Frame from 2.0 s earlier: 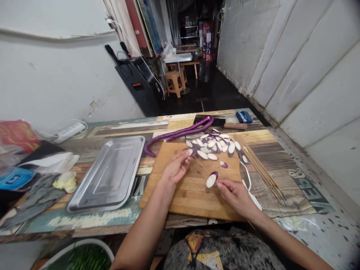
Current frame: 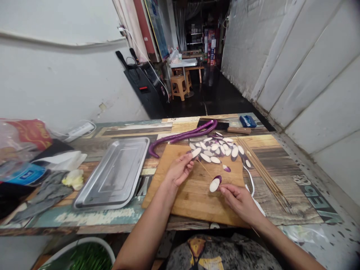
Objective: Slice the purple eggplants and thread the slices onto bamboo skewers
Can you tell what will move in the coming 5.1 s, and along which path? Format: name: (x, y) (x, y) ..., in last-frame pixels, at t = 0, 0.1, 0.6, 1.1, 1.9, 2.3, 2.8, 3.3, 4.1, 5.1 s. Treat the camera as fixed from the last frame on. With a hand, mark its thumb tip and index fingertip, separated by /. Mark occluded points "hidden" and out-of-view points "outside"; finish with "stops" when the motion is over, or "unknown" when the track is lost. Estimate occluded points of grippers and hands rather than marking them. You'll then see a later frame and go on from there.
bamboo skewer: (228, 197) (228, 197) (228, 197) (228, 197) (224, 185) (251, 194) (248, 206) (228, 201) stops
oval eggplant slice with purple rim: (215, 184) (215, 184) (216, 184) (215, 184) (211, 170) (240, 177) (234, 184) (214, 186) stops
long oval eggplant slice: (195, 153) (195, 153) (196, 154) (198, 155) (208, 161) (239, 168) (233, 174) (211, 176) stops
oval eggplant slice: (206, 157) (206, 157) (206, 157) (206, 157) hidden hidden (211, 160) (194, 158) stops
left hand: (193, 156)/(194, 155) (193, 156)/(195, 154) (194, 156)/(194, 155) (197, 158)/(195, 157) (205, 162)/(205, 162) (211, 165)/(219, 159) (212, 163)/(213, 160) (195, 158)/(194, 156) stops
right hand: (221, 189)/(217, 194) (221, 189)/(217, 194) (222, 189)/(217, 193) (221, 188)/(217, 192) (218, 174)/(213, 179) (246, 184)/(239, 185) (242, 190)/(233, 192) (220, 190)/(216, 196) stops

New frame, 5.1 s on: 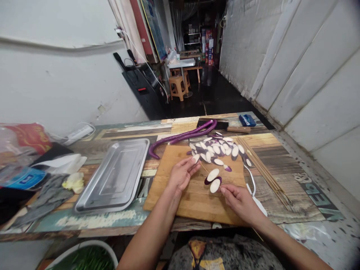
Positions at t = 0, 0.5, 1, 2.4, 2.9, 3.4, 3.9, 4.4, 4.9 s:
bamboo skewer: (229, 201) (228, 200) (228, 198) (238, 202) (230, 201) stops
oval eggplant slice with purple rim: (215, 184) (214, 184) (212, 180) (224, 185) (216, 185) stops
long oval eggplant slice: (213, 175) (212, 174) (209, 171) (220, 174) (213, 175) stops
oval eggplant slice: (196, 159) (196, 159) (198, 160) (214, 171) (206, 172) stops
left hand: (194, 160)/(195, 157) (196, 160)/(197, 158) (199, 162)/(199, 160) (203, 160)/(199, 156) (193, 158)/(195, 156) (193, 158)/(195, 157) (193, 158)/(195, 157) (194, 159)/(196, 157) (196, 160)/(198, 159)
right hand: (221, 189)/(218, 196) (219, 187)/(217, 195) (217, 183)/(215, 191) (231, 190)/(225, 194) (221, 188)/(218, 195) (221, 189)/(217, 194) (221, 189)/(218, 196) (221, 189)/(219, 197) (221, 188)/(217, 194)

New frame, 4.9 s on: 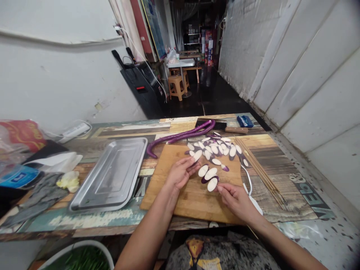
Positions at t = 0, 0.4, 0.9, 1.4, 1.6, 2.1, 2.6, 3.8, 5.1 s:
bamboo skewer: (227, 199) (225, 196) (229, 187) (223, 190) (222, 190) (222, 190) (221, 187) (220, 191) (270, 183)
oval eggplant slice with purple rim: (213, 184) (212, 180) (217, 173) (209, 171) (208, 172) (208, 171) (208, 167) (207, 175) (259, 165)
long oval eggplant slice: (210, 175) (209, 171) (216, 162) (208, 161) (208, 162) (209, 161) (208, 157) (206, 166) (260, 156)
oval eggplant slice: (203, 171) (202, 168) (209, 158) (202, 158) (201, 159) (202, 158) (201, 154) (199, 159) (254, 150)
oval eggplant slice: (197, 155) (200, 157) (207, 150) (200, 150) (199, 151) (201, 150) (200, 146) (198, 149) (255, 141)
left hand: (194, 160)/(196, 158) (198, 160)/(198, 158) (209, 164)/(212, 162) (210, 164)/(207, 160) (207, 163)/(206, 159) (207, 163)/(208, 160) (206, 161)/(207, 159) (200, 155)/(205, 156) (218, 166)/(221, 165)
right hand: (218, 187)/(214, 193) (216, 183)/(212, 189) (223, 177)/(217, 180) (224, 190)/(216, 191) (223, 189)/(216, 194) (221, 188)/(215, 194) (221, 186)/(214, 189) (221, 188)/(214, 192) (272, 184)/(260, 182)

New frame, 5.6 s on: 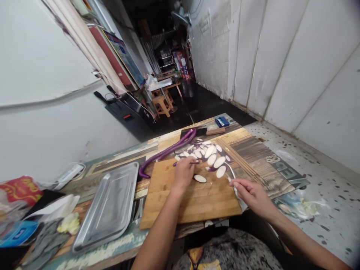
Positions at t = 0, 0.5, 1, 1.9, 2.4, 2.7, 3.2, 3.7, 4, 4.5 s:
bamboo skewer: (232, 184) (214, 205) (214, 206) (209, 205) (211, 201) (210, 200) (212, 199) stops
oval eggplant slice with purple rim: (221, 171) (209, 201) (210, 202) (204, 202) (205, 199) (206, 198) (207, 197) stops
long oval eggplant slice: (218, 163) (204, 192) (205, 193) (199, 193) (201, 190) (201, 189) stops
oval eggplant slice: (211, 160) (197, 189) (197, 189) (192, 191) (193, 188) (194, 186) stops
oval eggplant slice: (209, 151) (193, 183) (193, 182) (187, 183) (188, 181) (189, 179) stops
small eggplant slice: (194, 160) (182, 174) (177, 173) (176, 175) (178, 174) (179, 173) stops
left hand: (194, 163)/(197, 160) (181, 176)/(183, 174) (177, 176)/(176, 173) (176, 176)/(175, 174) (178, 174)/(178, 173) (179, 173)/(179, 172) stops
right hand: (234, 185)/(230, 187) (222, 213)/(221, 218) (224, 218)/(223, 222) (218, 214)/(216, 219) (218, 209)/(217, 214) (220, 208)/(217, 213) (220, 207)/(218, 212) (222, 208)/(219, 213) stops

